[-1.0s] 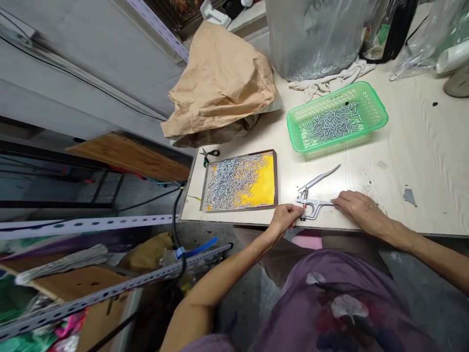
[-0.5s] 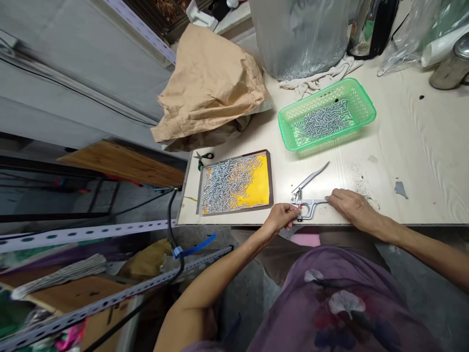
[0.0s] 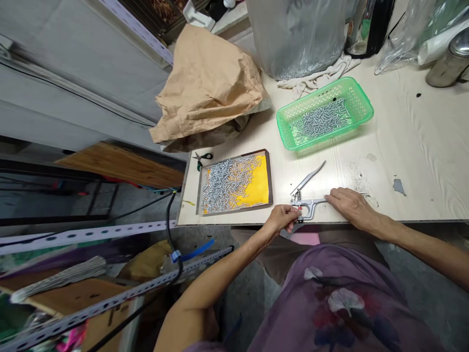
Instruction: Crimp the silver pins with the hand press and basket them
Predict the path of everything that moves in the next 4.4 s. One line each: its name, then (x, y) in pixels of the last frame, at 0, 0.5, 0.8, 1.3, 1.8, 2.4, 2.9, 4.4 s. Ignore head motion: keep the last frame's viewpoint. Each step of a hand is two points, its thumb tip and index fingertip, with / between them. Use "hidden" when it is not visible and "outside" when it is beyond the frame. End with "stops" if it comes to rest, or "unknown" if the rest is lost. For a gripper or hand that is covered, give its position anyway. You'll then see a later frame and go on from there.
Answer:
left hand: (305, 211)/(299, 216) (303, 212)/(299, 217) (304, 211)/(299, 217) (300, 211)/(297, 218) (322, 201)/(321, 177) (319, 192)/(317, 194) (336, 211)/(338, 197) (251, 175)/(253, 178)
right hand: (332, 200)/(328, 204) (327, 204)/(313, 172) (326, 201)/(311, 172) (324, 195)/(320, 183) (324, 200)/(317, 182) (321, 188)/(325, 193) (327, 171)/(326, 171) (323, 171)/(315, 168)

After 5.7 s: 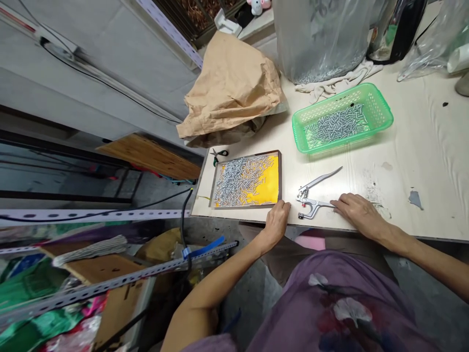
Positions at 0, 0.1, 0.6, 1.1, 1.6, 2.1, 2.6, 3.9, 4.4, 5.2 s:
silver hand press pliers: (313, 198) (312, 197) (313, 197) (314, 198) (315, 200) (316, 200) (316, 201) (322, 198) (316, 201) (305, 192)
small silver pin: hidden (294, 207) (303, 210) (307, 212) (307, 216) (308, 215) (307, 216) hidden (305, 216) hidden
left hand: (285, 209)/(289, 212) (290, 208)/(293, 211) (304, 210)/(301, 213) (310, 212)/(305, 216) (311, 217)/(306, 221) (310, 218)/(307, 221) (312, 216)/(306, 221) (334, 201)/(328, 201) (345, 219)/(346, 201) (360, 237)/(354, 206)
right hand: (335, 206)/(332, 207) (336, 205)/(333, 207) (338, 204)/(334, 207) (341, 202)/(336, 205) (343, 203)/(337, 207) (333, 208)/(321, 177) (333, 205)/(330, 187) (335, 197)/(339, 201) (338, 185)/(337, 181) (286, 217)/(282, 220)

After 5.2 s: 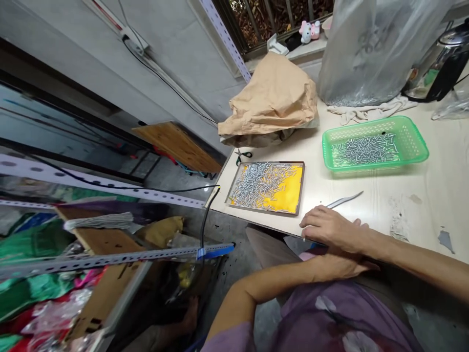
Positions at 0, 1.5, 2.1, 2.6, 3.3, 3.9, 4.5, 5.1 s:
silver hand press pliers: (330, 209) (335, 220) (339, 221) (341, 221) (352, 225) (353, 222) (340, 219) (331, 217)
left hand: (378, 269)/(376, 234) (326, 232)/(320, 233) (326, 234)/(318, 238) (323, 233)/(316, 239) (348, 235)/(354, 214) (352, 229)/(344, 228) (366, 257)/(370, 237) (337, 228)/(338, 213)
right hand: (307, 230)/(302, 232) (351, 231)/(350, 234) (348, 237)/(346, 201) (352, 231)/(345, 204) (358, 235)/(356, 216) (359, 226)/(359, 233) (357, 200)/(357, 201) (315, 226)/(311, 228)

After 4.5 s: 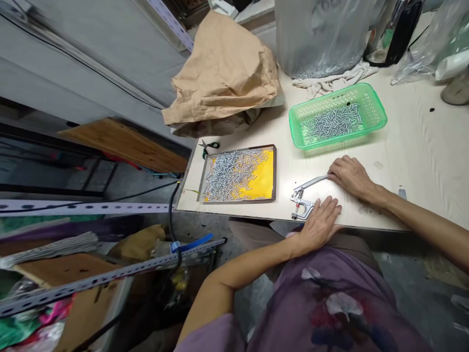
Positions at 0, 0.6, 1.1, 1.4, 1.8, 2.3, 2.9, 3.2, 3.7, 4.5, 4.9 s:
silver hand press pliers: (308, 196) (297, 194) (297, 194) (297, 194) (297, 194) (308, 195) (308, 198) (309, 199) (311, 200) (318, 199) (319, 198)
small silver pin: hidden hidden hidden hidden (260, 166) (296, 208) (296, 212) (296, 212) hidden hidden hidden
left hand: (340, 225)/(343, 207) (314, 205)/(314, 190) (264, 169)/(266, 171) (253, 167)/(256, 171) (259, 169)/(262, 171) (302, 206)/(296, 209) (295, 211)/(292, 219) (294, 211)/(291, 219) (311, 207)/(309, 196) (324, 206)/(324, 201) (324, 205)/(327, 200)
right hand: (328, 174)/(329, 175) (293, 207)/(289, 209) (315, 121)/(302, 109) (326, 172)/(316, 169) (338, 184)/(330, 183) (331, 200)/(323, 200) (320, 208)/(317, 171) (322, 208)/(314, 178) (327, 200)/(310, 187) (331, 204)/(331, 196) (330, 203)/(330, 196)

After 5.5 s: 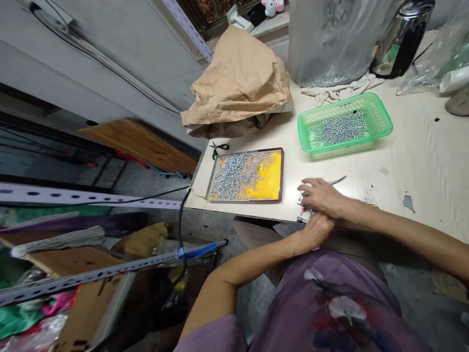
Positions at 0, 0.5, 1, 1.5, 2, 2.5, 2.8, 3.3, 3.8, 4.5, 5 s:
silver hand press pliers: (315, 201) (308, 201) (308, 201) (314, 201) (315, 201) (315, 200) (315, 202) (324, 201) (325, 195) (314, 196) (308, 193)
left hand: (332, 221)/(342, 219) (295, 210)/(299, 206) (261, 179)/(264, 183) (302, 210)/(299, 213) (303, 213)/(299, 219) (304, 214)/(299, 219) (299, 211)/(296, 216) (329, 215)/(334, 191) (334, 201)/(326, 201) (350, 230)/(350, 212) (335, 237)/(339, 230)
right hand: (307, 198)/(306, 201) (288, 192)/(287, 195) (329, 153)/(323, 147) (333, 217)/(333, 214) (334, 213)/(334, 216) (329, 214)/(325, 179) (334, 210)/(323, 189) (336, 212)/(333, 189) (337, 196)/(337, 202) (332, 172)/(331, 172) (288, 204)/(290, 208)

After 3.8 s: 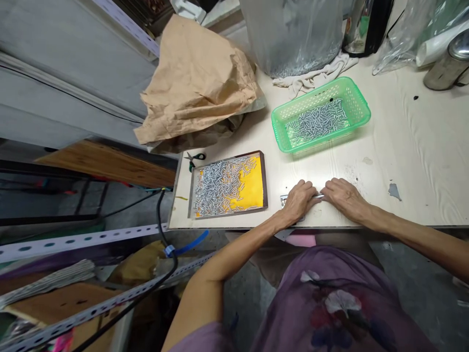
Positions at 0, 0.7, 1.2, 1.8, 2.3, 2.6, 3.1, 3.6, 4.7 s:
silver hand press pliers: (308, 198) (296, 200) (288, 201) (288, 201) (288, 201) (297, 200) (297, 201) (299, 203) (307, 205)
small silver pin: hidden hidden hidden hidden (252, 172) (290, 210) (290, 214) (290, 217) hidden
left hand: (321, 198)/(314, 199) (340, 226)/(339, 207) (326, 236)/(329, 227) (247, 171)/(249, 175) (250, 176)/(255, 177) (292, 209)/(289, 213) (294, 215)/(289, 220) (296, 217)/(289, 222) (319, 212)/(320, 188)
right hand: (323, 194)/(324, 199) (315, 168)/(315, 168) (274, 210)/(277, 213) (301, 159)/(298, 159) (321, 193)/(319, 195) (322, 203)/(320, 202) (323, 205)/(321, 204) (320, 212)/(309, 176) (326, 208)/(315, 186)

